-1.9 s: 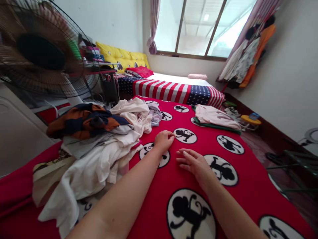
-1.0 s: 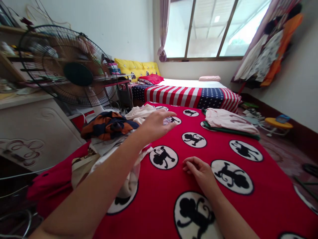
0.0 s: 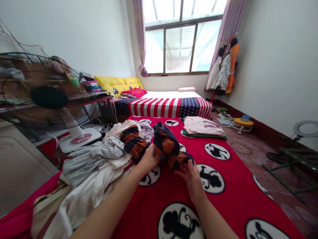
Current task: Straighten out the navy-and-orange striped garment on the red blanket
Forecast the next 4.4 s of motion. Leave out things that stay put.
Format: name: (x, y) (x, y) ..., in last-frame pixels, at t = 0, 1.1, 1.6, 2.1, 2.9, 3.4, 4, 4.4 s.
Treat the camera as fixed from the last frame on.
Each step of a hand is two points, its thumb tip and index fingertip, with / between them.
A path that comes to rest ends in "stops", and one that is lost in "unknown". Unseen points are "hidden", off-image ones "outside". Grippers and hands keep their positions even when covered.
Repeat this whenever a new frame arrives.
navy-and-orange striped garment: (163, 143) (183, 186) (174, 179) (178, 184) (177, 177) (176, 183) (171, 169) (168, 160)
left hand: (163, 145)/(160, 138) (173, 162)/(171, 158) (157, 152)/(154, 146) (169, 173)/(169, 158) (166, 163)/(165, 148) (167, 165)/(168, 162) (134, 145)/(132, 138) (185, 189)/(194, 171)

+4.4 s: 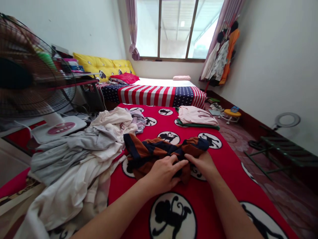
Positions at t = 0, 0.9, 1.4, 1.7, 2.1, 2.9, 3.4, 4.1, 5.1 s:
navy-and-orange striped garment: (161, 151) (168, 147) (172, 146) (142, 152) (160, 178) (161, 193) (161, 193) (163, 184) (157, 177)
left hand: (179, 179)/(188, 161) (173, 167)/(162, 165) (149, 146)/(149, 146) unknown
right hand: (185, 154)/(186, 148) (200, 144)/(203, 140) (200, 144)/(202, 141) (220, 144)/(223, 144) (216, 142)/(216, 143) (212, 144)/(216, 147) (190, 153)/(191, 150) (212, 146)/(210, 146) (211, 146)/(211, 147)

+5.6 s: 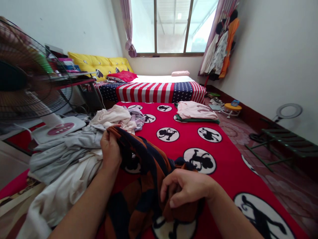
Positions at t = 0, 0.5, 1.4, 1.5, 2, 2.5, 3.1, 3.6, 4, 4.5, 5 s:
navy-and-orange striped garment: (149, 183) (157, 173) (163, 173) (161, 177) (157, 174) (157, 175) (169, 179) (171, 183) stops
left hand: (117, 127)/(119, 126) (125, 131)/(127, 130) (123, 130)/(126, 130) (121, 130)/(122, 132) (128, 130)/(140, 135) (121, 135)/(128, 139) (158, 153)/(151, 163) (168, 167)/(172, 159) stops
right hand: (172, 212)/(162, 203) (202, 138)/(202, 134) (191, 144)/(193, 158) (174, 173)/(178, 188) (176, 148)/(175, 141) (179, 158)/(174, 156) (204, 143)/(199, 141) (191, 141)/(191, 139) (191, 148)/(191, 147) (192, 151)/(193, 151) (191, 150)/(192, 150)

